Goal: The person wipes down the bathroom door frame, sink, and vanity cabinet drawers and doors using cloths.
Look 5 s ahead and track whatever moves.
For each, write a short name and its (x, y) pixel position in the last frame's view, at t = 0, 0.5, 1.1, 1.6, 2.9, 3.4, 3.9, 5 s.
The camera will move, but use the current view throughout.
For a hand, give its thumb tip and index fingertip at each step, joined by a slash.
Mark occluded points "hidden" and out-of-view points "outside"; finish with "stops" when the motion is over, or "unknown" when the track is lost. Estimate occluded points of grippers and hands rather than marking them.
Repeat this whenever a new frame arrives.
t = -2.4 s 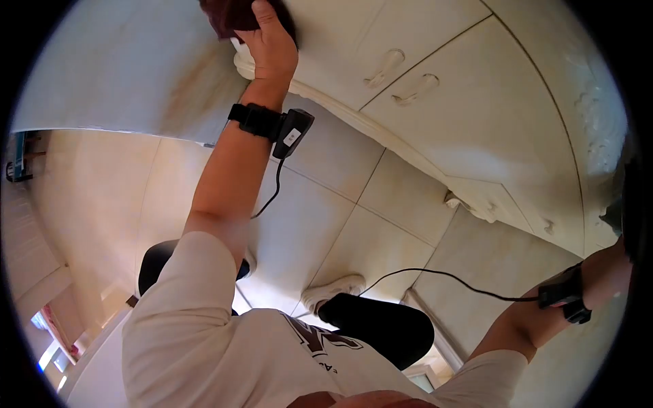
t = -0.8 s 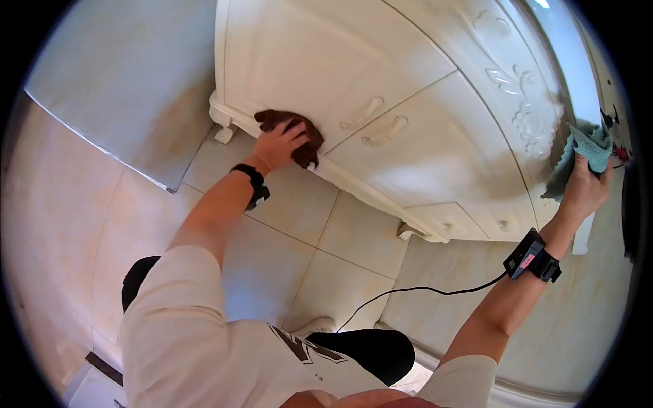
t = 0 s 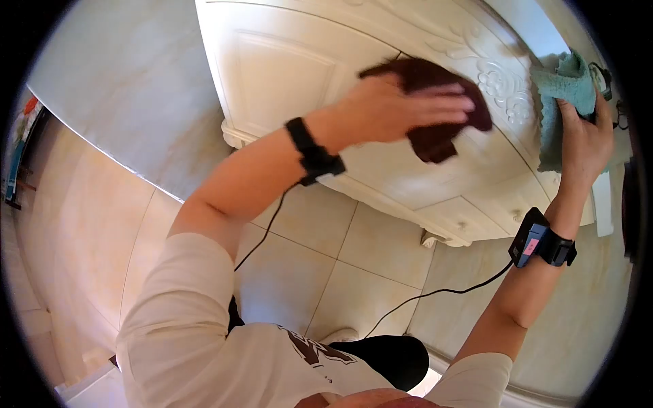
brown cloth: (434, 97) (232, 106) (231, 111) (292, 78) (284, 67) (274, 75) (274, 74) (263, 74)
teal cloth: (561, 100) (573, 120) (579, 132) (571, 121) (592, 112) (440, 137) (365, 31) (412, 59)
left hand: (407, 110)/(456, 116) (261, 111)/(244, 94) (233, 95)/(229, 101) (329, 88)/(305, 61) (297, 75)/(283, 29) (302, 87)/(292, 57) (298, 93)/(284, 64) (292, 85)/(265, 52)
right hand: (557, 87)/(588, 83) (579, 103)/(597, 102) (588, 106)/(603, 111) (577, 95)/(591, 90) unknown

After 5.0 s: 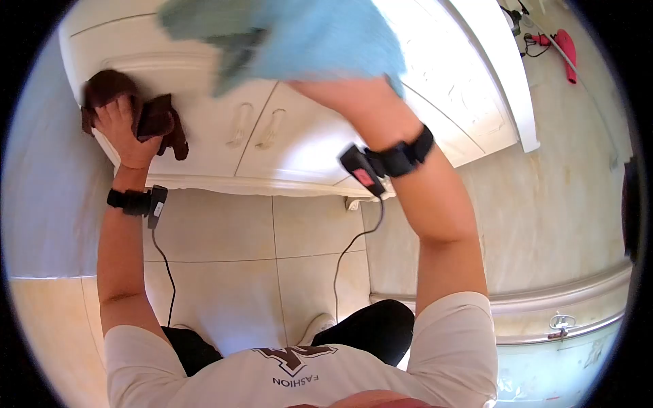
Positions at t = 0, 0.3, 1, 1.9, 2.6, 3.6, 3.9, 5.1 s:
teal cloth: (296, 41) (425, 117) (404, 93) (402, 100) (398, 62) (375, 77) (294, 36) (358, 25)
left hand: (165, 107)/(130, 80) (167, 113)/(127, 84) (167, 116)/(131, 87) (171, 121)/(134, 91) (168, 120)/(131, 94) (164, 116)/(138, 91) stops
right hand: (266, 57)/(265, 38) (404, 119)/(410, 86) (386, 104)/(398, 63) (375, 109)/(392, 76) (363, 83)/(378, 57) (354, 87)/(349, 46) (287, 81)/(281, 43) (335, 44)/outside

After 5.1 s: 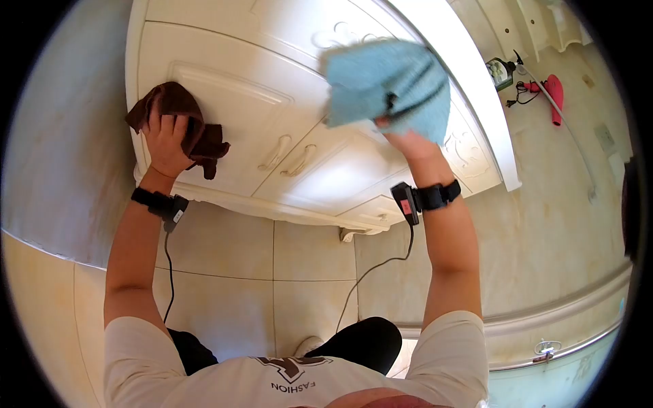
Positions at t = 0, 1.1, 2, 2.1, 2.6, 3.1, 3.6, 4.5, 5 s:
brown cloth: (180, 124) (199, 125) (206, 130) (197, 131) (199, 136) (194, 133) (195, 133) (184, 132) (157, 131)
teal cloth: (390, 87) (463, 183) (460, 181) (439, 172) (458, 200) (402, 208) (458, 199) (409, 214) (399, 228)
left hand: (206, 131)/(188, 100) (221, 138)/(198, 101) (229, 140)/(206, 101) (218, 140)/(197, 104) (218, 135)/(202, 106) (215, 133)/(196, 105) (217, 138)/(197, 108) (203, 138)/(192, 111) (181, 140)/(175, 120)
right hand: (369, 99)/(382, 60) (458, 169)/(469, 176) (439, 169)/(455, 172) (437, 165)/(446, 167) (454, 195)/(460, 193) (389, 203)/(405, 199) (452, 190)/(455, 190) (414, 204)/(414, 204) (412, 221)/(404, 214)

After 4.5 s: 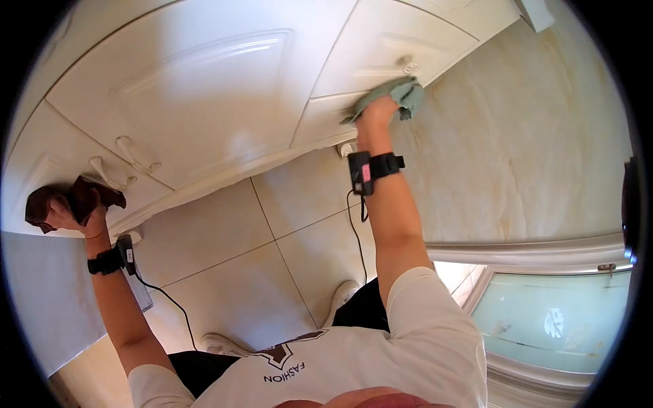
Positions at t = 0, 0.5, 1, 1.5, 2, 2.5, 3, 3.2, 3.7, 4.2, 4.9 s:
teal cloth: (393, 97) (392, 118) (305, 139) (380, 92) (335, 97) (357, 70) (411, 87) (344, 71) (315, 86) (460, 39) (272, 64)
left hand: (91, 185)/(63, 184) (94, 188)/(75, 184) (89, 190)/(81, 185) (100, 195)/(89, 189) (92, 183)/(61, 191) (101, 185)/(57, 188) (93, 186)/(54, 187) (95, 185)/(56, 186) (102, 188)/(56, 185) (97, 183)/(57, 190) (98, 181)/(57, 189)
right hand: (393, 81)/(396, 80) (404, 104)/(393, 97) (297, 128)/(307, 129) (386, 82)/(391, 75) (315, 101)/(338, 85) (309, 71)/(354, 53) (321, 95)/(326, 75) (308, 59)/(371, 31) (284, 79)/(305, 64) (461, 16)/(451, 9) (293, 62)/(305, 48)

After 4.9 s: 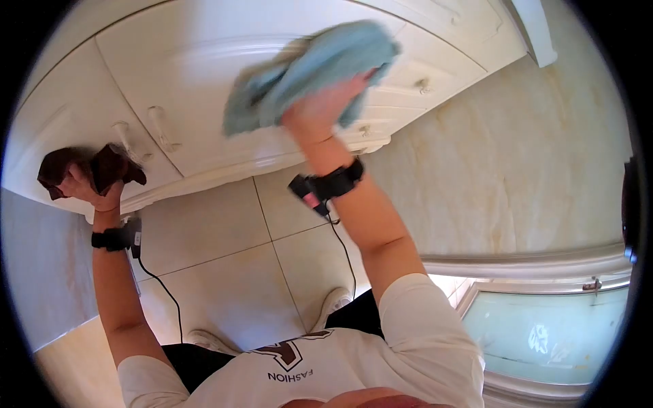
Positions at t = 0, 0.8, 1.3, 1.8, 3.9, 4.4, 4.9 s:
brown cloth: (90, 170) (83, 160) (93, 160) (93, 170) (57, 151) (23, 192) (54, 187)
teal cloth: (311, 71) (338, 17) (287, 68) (336, 120) (273, 16) (284, 25) (301, 26)
left hand: (118, 152)/(72, 150) (111, 151)/(80, 140) (127, 155)/(84, 139) (120, 158)/(79, 148) (85, 131)/(52, 125) unknown
right hand: (333, 73)/(341, 62) (300, 24)/outside (267, 77)/(273, 47) (352, 128)/(360, 132) outside (246, 53)/(271, 4) (260, 50)/(284, 11)

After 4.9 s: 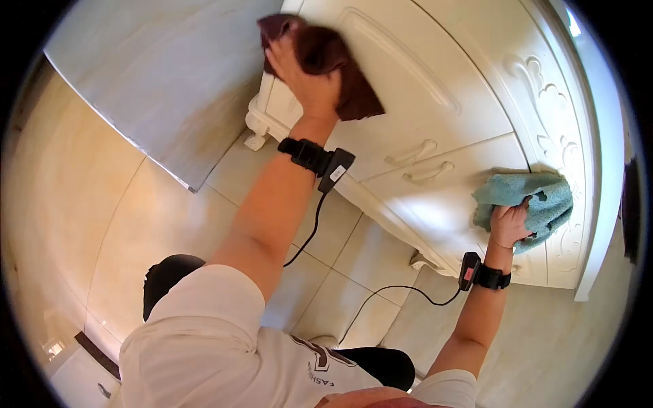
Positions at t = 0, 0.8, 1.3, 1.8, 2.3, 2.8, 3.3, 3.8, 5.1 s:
brown cloth: (321, 63) (422, 102) (448, 105) (408, 97) (344, 161) (392, 127) (371, 114) (369, 109) (372, 105)
teal cloth: (525, 202) (459, 174) (495, 163) (495, 246) (470, 243) (469, 243) (507, 237) (408, 221) (521, 233)
left hand: (337, 52)/(289, 29) (437, 150)/(463, 115) (473, 142)/(491, 100) (439, 125)/(445, 99) (352, 177)/(356, 167) (408, 145)/(414, 130) (375, 132)/(391, 124) (384, 115)/(395, 87) (383, 128)/(391, 77)
right hand: (502, 190)/(525, 181) (429, 176)/(443, 154) (452, 155)/(464, 133) (481, 246)/(490, 240) (459, 234)/(472, 232) (462, 234)/(475, 238) (497, 227)/(511, 228) (412, 222)/(415, 208) (506, 225)/(528, 231)

